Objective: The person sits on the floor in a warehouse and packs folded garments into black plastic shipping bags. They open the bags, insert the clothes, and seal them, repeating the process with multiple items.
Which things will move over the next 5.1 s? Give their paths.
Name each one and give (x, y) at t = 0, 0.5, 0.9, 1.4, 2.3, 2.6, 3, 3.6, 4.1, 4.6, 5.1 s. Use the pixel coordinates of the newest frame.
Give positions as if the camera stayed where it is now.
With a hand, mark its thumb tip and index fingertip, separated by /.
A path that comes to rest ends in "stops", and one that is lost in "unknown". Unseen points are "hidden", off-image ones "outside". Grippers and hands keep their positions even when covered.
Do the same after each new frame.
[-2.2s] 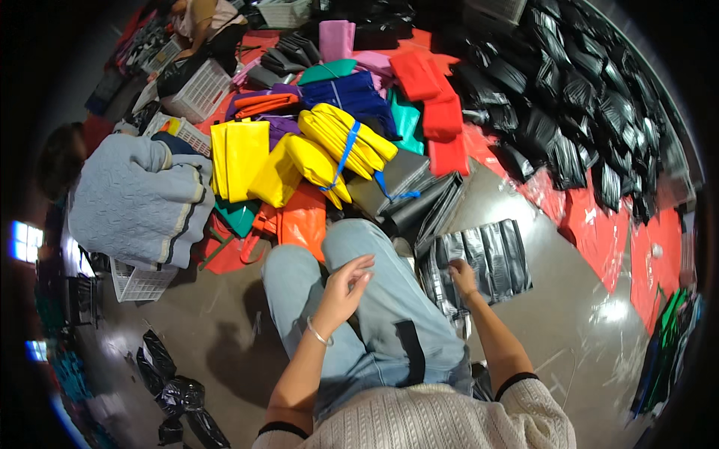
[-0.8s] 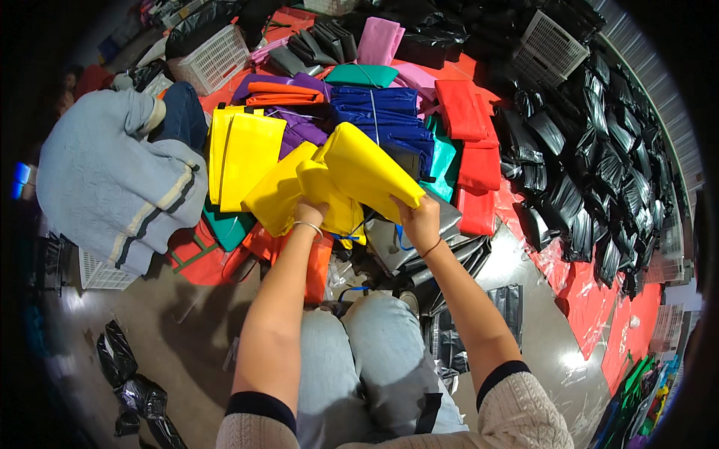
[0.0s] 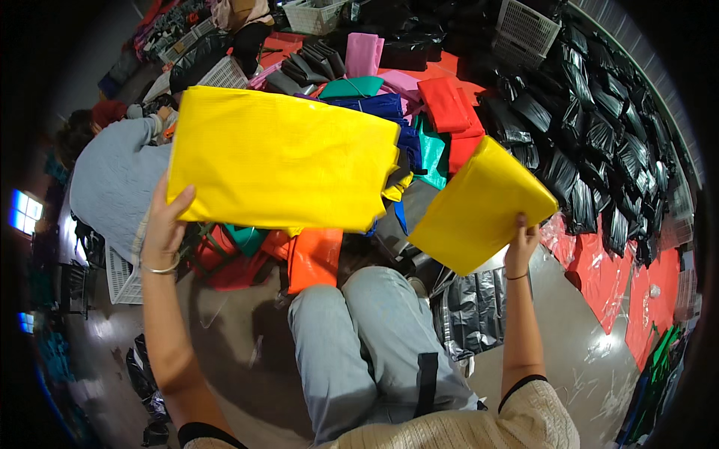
folded yellow garment: (483, 205) (522, 307) (347, 394) (373, 393) (372, 363) (376, 361) (377, 347) (359, 335) (364, 365) stops
folded yellow garment: (285, 159) (355, 356) hidden hidden hidden hidden hidden hidden hidden hidden hidden
black plastic shipping bag: (474, 312) (474, 312) (474, 312) (474, 312) (474, 312) (474, 312) (490, 307) (492, 305) (497, 269) (413, 229) (303, 204)
left hand: (195, 187)/(192, 161) (319, 278)/(322, 263) (279, 319)/(298, 302) (317, 380)/(299, 346) (370, 389)/(368, 367) (391, 371)/(395, 346) (405, 343)/(413, 319) (408, 345)/(421, 311) (435, 323)/(448, 289) (337, 225)/(344, 208) (243, 247)/(242, 233)
right hand: (521, 215)/(517, 211) (571, 227)/(550, 219) (382, 308)/(382, 286) (392, 339)/(401, 302) (381, 358)/(401, 310) (432, 339)/(425, 324) (444, 321)/(444, 313) (448, 310)/(458, 303) (516, 267)/(518, 257) (396, 248)/(394, 211) (402, 198)/(396, 181)

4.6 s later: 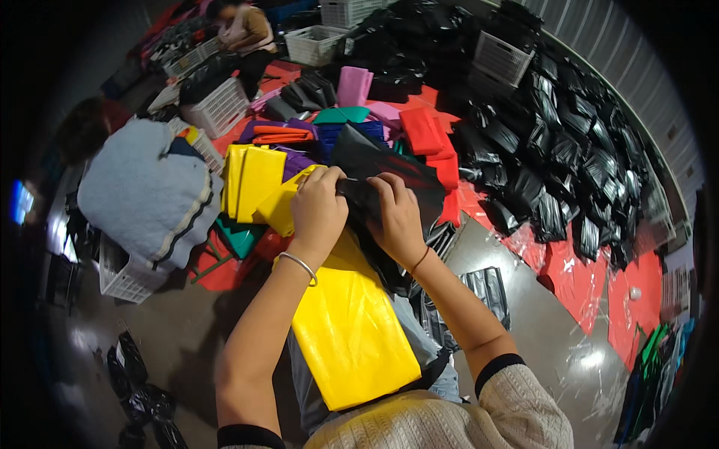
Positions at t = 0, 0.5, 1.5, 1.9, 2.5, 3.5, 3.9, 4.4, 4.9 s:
folded yellow garment: (351, 326) (351, 326) (351, 326) (351, 326) (351, 326) (333, 295) (342, 345) hidden hidden
black plastic shipping bag: (388, 191) (304, 193) (315, 230) (329, 251) (330, 255) (323, 258) (342, 289) (349, 293) (350, 308)
left hand: (335, 192)/(340, 180) (248, 230)/(249, 218) (269, 259)/(260, 250) (282, 302)/(276, 294) (295, 295)/(284, 284) (273, 299)/(258, 280) (290, 356)/(279, 333) (308, 382)/(301, 385) (316, 400)/(311, 399)
right hand: (376, 214)/(375, 181) (381, 195)/(377, 182) (370, 212)/(372, 208) (387, 265)/(389, 256) (384, 274)/(386, 266) (395, 272)/(404, 277) (428, 307)/(429, 308) (435, 333)/(439, 329) (322, 399)/(318, 391)

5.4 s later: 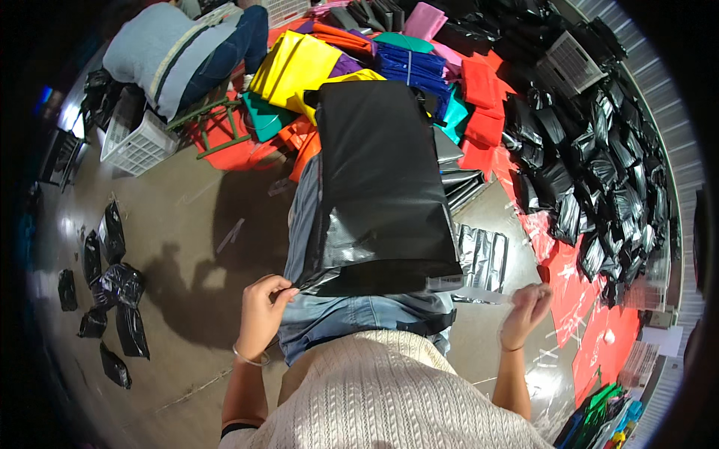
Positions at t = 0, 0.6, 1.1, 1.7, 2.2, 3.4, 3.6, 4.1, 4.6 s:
black plastic shipping bag: (380, 189) (382, 194) (375, 177) (370, 168) (368, 162) (374, 154) stops
left hand: (294, 290)/(288, 290) (394, 226)/(435, 188) (376, 237)/(412, 193) (377, 297)/(350, 266) (344, 257)/(339, 262) (338, 246)/(340, 246) stops
right hand: (526, 293)/(526, 293) (410, 289)/(403, 280) (400, 256)/(401, 248) (406, 240)/(410, 235) (412, 232)/(416, 231) (447, 266)/(470, 244) (448, 249)/(452, 234) (452, 241)/(463, 238) (437, 247)/(443, 236)

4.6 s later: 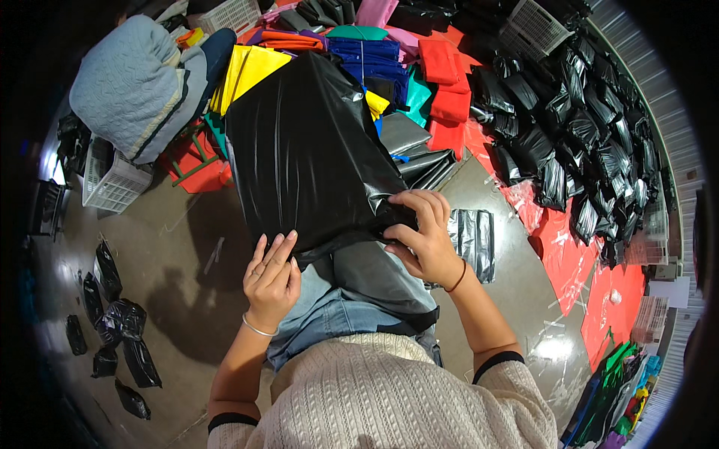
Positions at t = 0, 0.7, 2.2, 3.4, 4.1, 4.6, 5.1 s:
black plastic shipping bag: (312, 157) (304, 158) (290, 186) (302, 187) (298, 183) (300, 187) (341, 176)
left hand: (289, 259)/(292, 256) (301, 255)/(298, 244) (232, 263)/(237, 265) (258, 256)/(255, 266) (239, 266)/(263, 256) (225, 244)/(214, 217) (252, 207)/(269, 193)
right hand: (392, 245)/(393, 233) (287, 242)/(264, 206) (281, 251)/(243, 245) (288, 259)/(229, 221) (265, 242)/(224, 205) (266, 226)/(238, 189) (355, 248)/(369, 223)

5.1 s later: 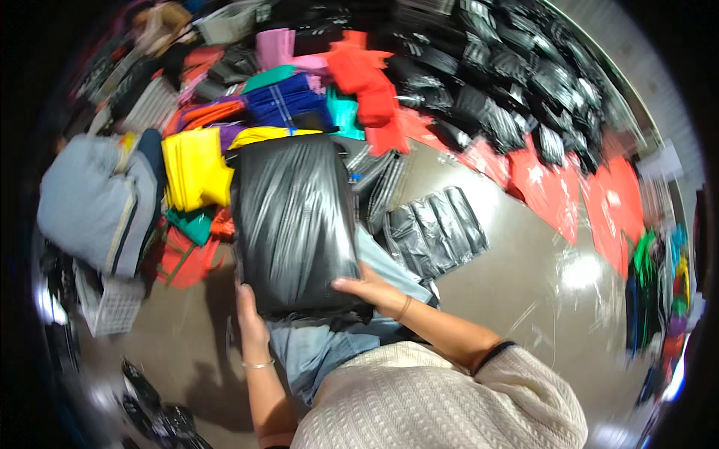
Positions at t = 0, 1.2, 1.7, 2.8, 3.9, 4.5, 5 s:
black plastic shipping bag: (297, 224) (489, 347) hidden hidden hidden (500, 334) (500, 334)
folded yellow garment: (232, 176) (232, 176) (232, 176) (193, 167) hidden hidden hidden
folded yellow garment: (273, 135) (273, 135) (273, 135) (347, 100) (322, 248) (309, 266) (301, 260)
left hand: (234, 285)/(244, 265) (453, 309)/(458, 295) (256, 247)/(258, 240) (193, 203)/(173, 199) (276, 275)/(262, 257) (339, 296)/(331, 251) (339, 308)/(325, 271)
right hand: (334, 283)/(342, 253) (493, 349)/(503, 346) (332, 189)/(327, 180) (359, 106)/(350, 104) (327, 223)/(320, 216) (346, 231)/(331, 226) (390, 262)/(393, 248)

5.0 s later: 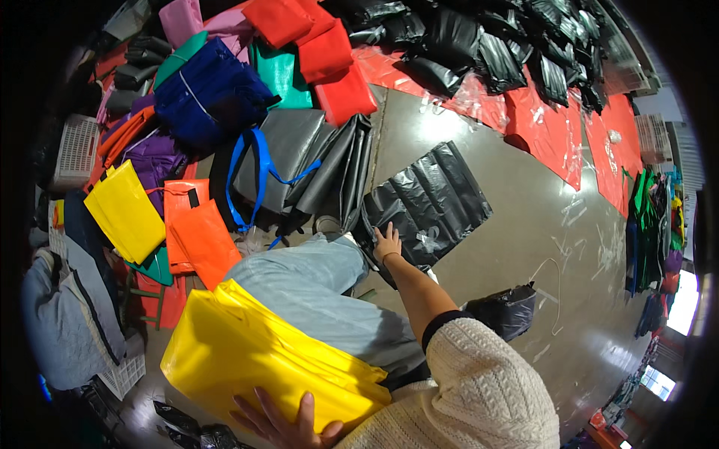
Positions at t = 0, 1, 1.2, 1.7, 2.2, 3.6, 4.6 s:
folded yellow garment: (270, 365) (259, 359) (261, 357) (286, 394) stops
black plastic shipping bag: (425, 210) (424, 209) (423, 213) (257, 171) (95, 216) (160, 338) (199, 325)
left hand: (330, 414)/(302, 387) (337, 413)/(304, 383) (332, 414)/(296, 379) (250, 239)/(175, 153) (107, 307)/(92, 283) (196, 370)/(186, 374) (245, 369)/(230, 366)
right hand: (376, 247)/(376, 228) (388, 223)/(391, 216) (419, 204)/(420, 199) (284, 224)/(236, 205) (225, 146)/(217, 131) (215, 270)/(222, 268) (304, 307)/(314, 306)

